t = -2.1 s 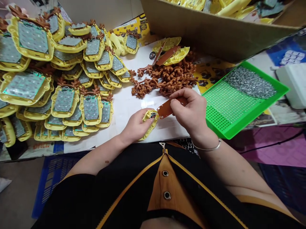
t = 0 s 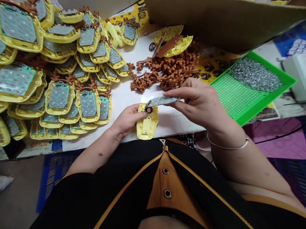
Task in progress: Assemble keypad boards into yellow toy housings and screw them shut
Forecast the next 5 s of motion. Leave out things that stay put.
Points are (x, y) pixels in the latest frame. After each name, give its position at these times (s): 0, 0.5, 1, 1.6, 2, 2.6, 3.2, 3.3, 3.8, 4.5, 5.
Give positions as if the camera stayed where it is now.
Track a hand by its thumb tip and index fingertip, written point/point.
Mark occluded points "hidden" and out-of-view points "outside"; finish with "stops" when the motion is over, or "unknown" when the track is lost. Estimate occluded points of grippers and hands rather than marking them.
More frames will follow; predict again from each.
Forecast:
yellow toy housing: (147, 122) (148, 123) (148, 122) (144, 116) (143, 115) (143, 113) (142, 113) (142, 113) (141, 112) (142, 112) (141, 115)
grey and brown keypad board: (163, 101) (163, 101) (159, 104) (146, 116) (145, 115) (141, 119) (143, 114) (143, 114) (143, 113) (143, 112) (142, 117)
left hand: (153, 114)/(153, 109) (152, 115)/(150, 109) (151, 114)/(151, 109) (148, 109)/(147, 103) (145, 109)/(145, 102) (144, 111)/(142, 101) (142, 108)/(140, 98) (142, 107)/(140, 98) (142, 107)/(139, 98) (135, 107)/(140, 102) (144, 111)/(144, 104)
right hand: (165, 101)/(162, 96) (160, 103)/(159, 104) (159, 106)/(157, 106) (152, 120)/(147, 119) (149, 120)/(145, 119) (147, 123)/(142, 122) (150, 119)/(142, 118) (150, 119)/(142, 117) (149, 119)/(141, 118) (146, 120)/(141, 116) (142, 134)/(141, 116)

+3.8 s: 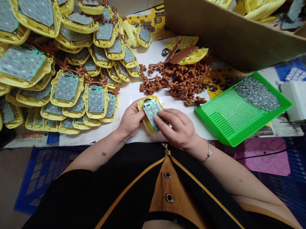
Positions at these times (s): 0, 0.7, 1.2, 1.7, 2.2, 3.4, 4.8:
yellow toy housing: (151, 114) (152, 114) (151, 117) (158, 113) (165, 117) (165, 115) (199, 126)
grey and brown keypad board: (153, 115) (153, 114) (152, 119) (159, 116) (166, 118) (165, 116) (198, 127)
left hand: (153, 109)/(150, 100) (147, 108)/(151, 104) (155, 114)/(154, 107) (165, 115)/(162, 103) (177, 119)/(171, 109) (177, 117)/(169, 107) (214, 132)/(202, 119)
right hand: (159, 122)/(152, 120) (156, 123)/(151, 118) (149, 136)/(151, 118) (153, 132)/(158, 102) (169, 121)/(165, 107) (166, 120)/(162, 107) outside

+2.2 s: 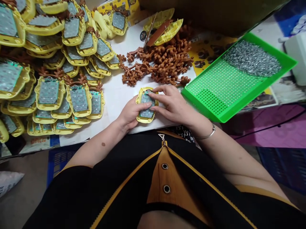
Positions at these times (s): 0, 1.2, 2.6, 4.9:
yellow toy housing: (146, 106) (146, 104) (179, 109) (175, 104)
grey and brown keypad board: (147, 106) (146, 104) (179, 109) (175, 104)
left hand: (155, 104)/(152, 96) (155, 103)/(150, 94) (192, 112)/(184, 101) (184, 105)/(181, 94)

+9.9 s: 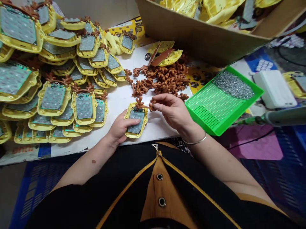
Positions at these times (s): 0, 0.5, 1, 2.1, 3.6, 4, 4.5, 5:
yellow toy housing: (136, 121) (140, 121) (139, 123) (139, 127) (53, 87) (48, 92) stops
grey and brown keypad board: (136, 122) (140, 122) (139, 124) (140, 127) (54, 84) (47, 90) stops
brown plastic antler piece: (144, 105) (146, 104) (145, 105) (149, 110) (62, 75) (60, 73) stops
yellow toy housing: (171, 59) (171, 59) (171, 59) (171, 59) (171, 59) (162, 57) (150, 82) (116, 81)
grey and brown keypad board: (154, 55) (154, 55) (154, 55) (154, 55) (154, 55) (151, 53) (140, 77) (125, 111)
small round black speaker: (148, 57) (148, 57) (148, 57) (148, 57) (148, 57) (148, 57) (137, 89) (126, 119)
left hand: (143, 121)/(140, 111) (148, 123)/(145, 113) (145, 124)/(146, 115) (146, 128)/(147, 119) (75, 89)/(54, 62) (147, 117)/(151, 109) (150, 104)/(147, 76) (126, 92)/(122, 64)
right hand: (154, 106)/(154, 98) (153, 106)/(155, 101) (153, 108)/(154, 105) (155, 118)/(155, 111) (145, 101)/(145, 104) (165, 55)/(167, 60) (158, 77)/(158, 76) (153, 107)/(151, 87)

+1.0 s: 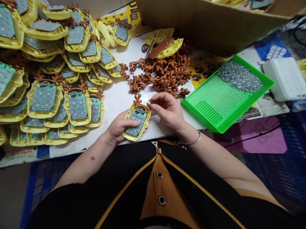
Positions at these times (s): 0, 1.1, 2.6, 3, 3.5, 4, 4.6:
yellow toy housing: (136, 122) (137, 126) (39, 88) (34, 93) stops
grey and brown keypad board: (136, 123) (137, 126) (40, 85) (33, 92) stops
brown plastic antler piece: (142, 103) (147, 108) (49, 74) (46, 72) stops
yellow toy housing: (170, 49) (170, 49) (170, 49) (159, 47) (145, 77) (106, 78) (87, 69)
grey and brown keypad board: (152, 45) (152, 45) (152, 45) (147, 44) (136, 72) (120, 111) (123, 99)
small round black speaker: (145, 48) (145, 48) (145, 48) (145, 48) (134, 85) (124, 118) (125, 112)
left hand: (142, 124)/(143, 113) (143, 128)/(144, 117) (62, 89)/(34, 59) (144, 115)/(148, 107) (146, 102)/(141, 71) (114, 92)/(110, 58) (83, 65)/(89, 56)
right hand: (150, 106)/(151, 102) (152, 117)/(152, 109) (140, 99)/(141, 102) (162, 45)/(165, 50) (152, 72)/(153, 71) (149, 106)/(147, 83) (131, 117)/(129, 101)

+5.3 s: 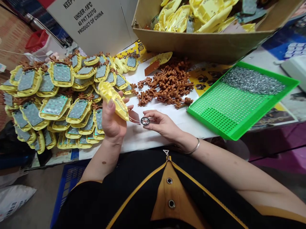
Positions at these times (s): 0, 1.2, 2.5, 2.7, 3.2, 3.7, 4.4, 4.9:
yellow toy housing: (114, 101) (149, 120) (140, 118) (137, 123) (141, 130) (142, 131) (146, 129) (146, 126)
grey and brown keypad board: (134, 117) (165, 141) (157, 124) (158, 125) (148, 111) (151, 113) (157, 112) (152, 116)
small round black speaker: (145, 121) (153, 112) (136, 108) (139, 112) (147, 120) (148, 120) (150, 119) (148, 118)
left hand: (111, 100)/(115, 94) (143, 115)/(150, 113) (143, 108)/(140, 104) (144, 113)/(140, 109) (149, 124)/(151, 117) (153, 122)/(149, 118) (152, 122)/(150, 117) (149, 121)/(150, 114)
right hand: (143, 126)/(143, 119) (158, 114)/(156, 112) (154, 132)/(151, 106) (161, 125)/(155, 119) (149, 113)/(151, 117) (152, 115)/(154, 105) (159, 108)/(160, 104) (153, 114)/(159, 110)

